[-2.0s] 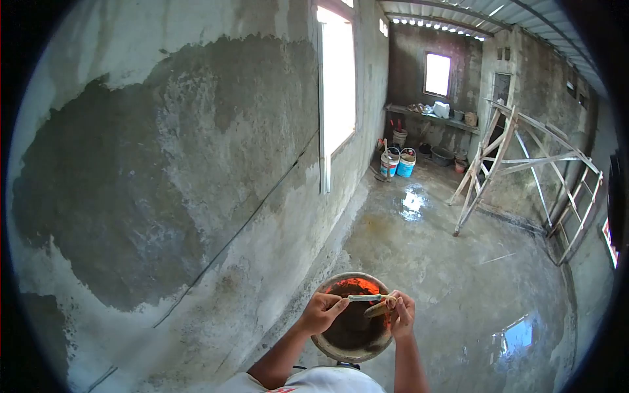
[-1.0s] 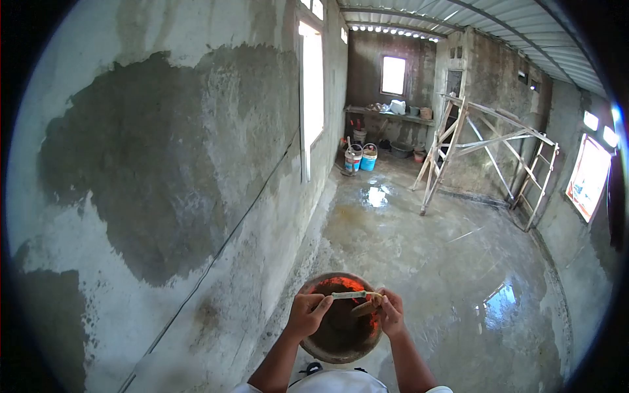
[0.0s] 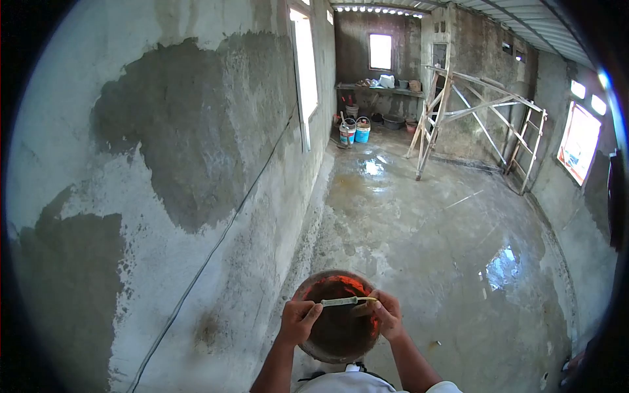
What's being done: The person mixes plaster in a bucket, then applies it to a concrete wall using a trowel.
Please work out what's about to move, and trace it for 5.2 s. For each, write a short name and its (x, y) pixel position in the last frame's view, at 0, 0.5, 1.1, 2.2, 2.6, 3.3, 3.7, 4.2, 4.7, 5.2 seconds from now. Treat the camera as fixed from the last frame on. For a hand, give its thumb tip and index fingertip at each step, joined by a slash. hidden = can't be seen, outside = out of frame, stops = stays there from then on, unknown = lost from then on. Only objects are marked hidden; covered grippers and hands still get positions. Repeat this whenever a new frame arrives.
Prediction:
orange plaster bucket: (336, 316) (314, 334) (294, 293) (228, 369) (235, 379) (252, 371) (246, 372) (241, 369) (248, 368) (254, 385)
wooden-handled pointed trowel: (352, 314) (331, 330) hidden hidden hidden hidden hidden hidden (267, 353) (272, 377)
left hand: (321, 304)/(309, 321) (297, 308)/(290, 324) (288, 287)/(287, 305) (210, 362)/(222, 375) (217, 376)/(222, 386) (215, 378)/(226, 385) outside (219, 389)/outside (223, 381)/(233, 391) outside
right hand: (374, 303)/(371, 309) (350, 305)/(344, 312) (315, 267)/(310, 268) (259, 354)/(241, 324) (233, 347)/(218, 328) (225, 354)/(228, 350) (207, 366)/(212, 360) (200, 350)/(214, 342) (201, 325)/(213, 319) (273, 368)/(258, 350)

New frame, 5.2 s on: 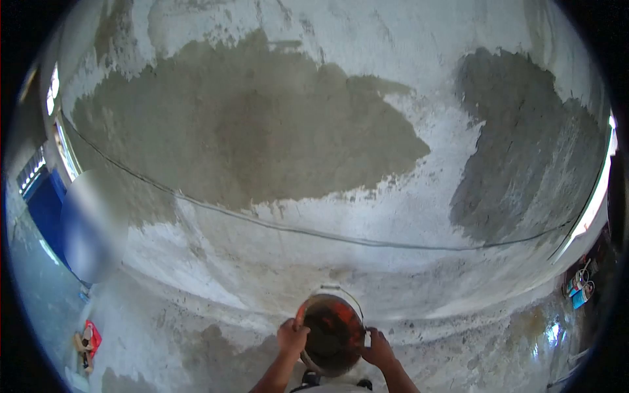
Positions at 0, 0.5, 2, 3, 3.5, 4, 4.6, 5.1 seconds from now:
orange plaster bucket: (330, 334) (312, 321) (301, 311) (299, 311) (285, 296) (263, 278) (268, 264) (277, 244)
wooden-handled pointed trowel: (344, 348) (326, 320) (312, 315) (294, 323) (303, 293) (289, 272) (299, 228) (296, 67)
left hand: (307, 329)/(298, 331) (284, 322)/(277, 324) (277, 307)/(266, 310) (273, 306)/(258, 309) (256, 285)/(243, 290) (230, 277)/(221, 271) (222, 261)/(213, 248) (223, 236)/(227, 209)
right hand: (353, 346)/(367, 328) (342, 337)/(345, 318) (337, 326)/(338, 321) (319, 335)/(316, 336) (333, 325)/(333, 310) (333, 308)/(333, 288) (348, 251)/(345, 228) (341, 114)/(334, 120)

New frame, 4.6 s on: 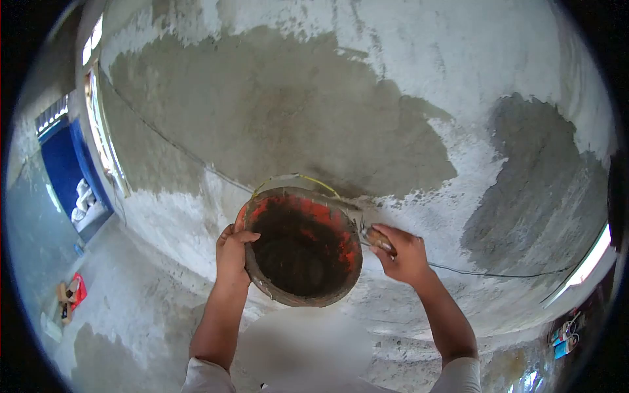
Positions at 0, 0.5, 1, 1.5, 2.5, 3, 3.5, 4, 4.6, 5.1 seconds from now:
orange plaster bucket: (300, 247) (311, 230) (295, 242) (278, 276) (276, 295) (278, 301) (279, 306) (290, 308) (307, 310) (299, 314)
wooden-handled pointed trowel: (349, 214) (377, 84) (369, 77) (416, 102) (346, 80) (405, 90) (420, 109) (377, 131) (355, 146) (419, 84)
left hand: (256, 236)/(248, 222) (263, 212)/(268, 189) (252, 231)/(253, 215) (240, 261)/(236, 251) (245, 291)/(238, 285) (246, 298)/(239, 294) (246, 303)/(242, 301) (257, 303)/(253, 302) (277, 306)/(269, 303) (270, 311)/(261, 308)
right hand: (375, 248)/(377, 226) (393, 127)/(384, 130) (367, 126)/(375, 126) (397, 141)/(399, 149) (355, 124)/(369, 135) (392, 134)/(394, 143) (404, 152)/(402, 159) (383, 178)/(391, 181) (376, 179)/(387, 177) (408, 126)/(412, 135)

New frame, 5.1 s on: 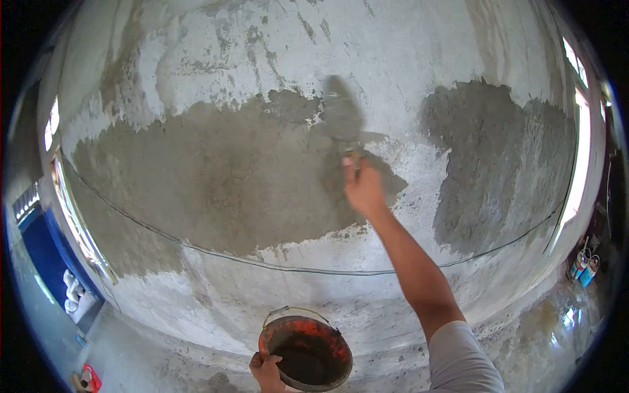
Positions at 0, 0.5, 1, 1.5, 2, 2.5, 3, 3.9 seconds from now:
orange plaster bucket: (306, 354) (291, 354) (287, 343) (294, 337) (304, 335) (312, 302) (312, 294) (298, 295)
wooden-handled pointed trowel: (344, 118) (378, 154) (309, 336) (307, 342) (310, 350) (337, 306) (343, 299) (340, 142)
left hand: (277, 358)/(269, 358) (256, 354)/(262, 358) (265, 348)/(259, 349) (273, 340)/(267, 342) (278, 335)/(271, 334) (278, 298)/(270, 292) (273, 287)/(265, 281) (257, 292)/(250, 284)
right hand: (344, 160)/(352, 165) (372, 202)/(379, 201) (340, 338)/(335, 327) (326, 346)/(334, 345) (342, 348)/(338, 348) (382, 326)/(376, 311) (386, 321)/(382, 303) (373, 175)/(365, 180)

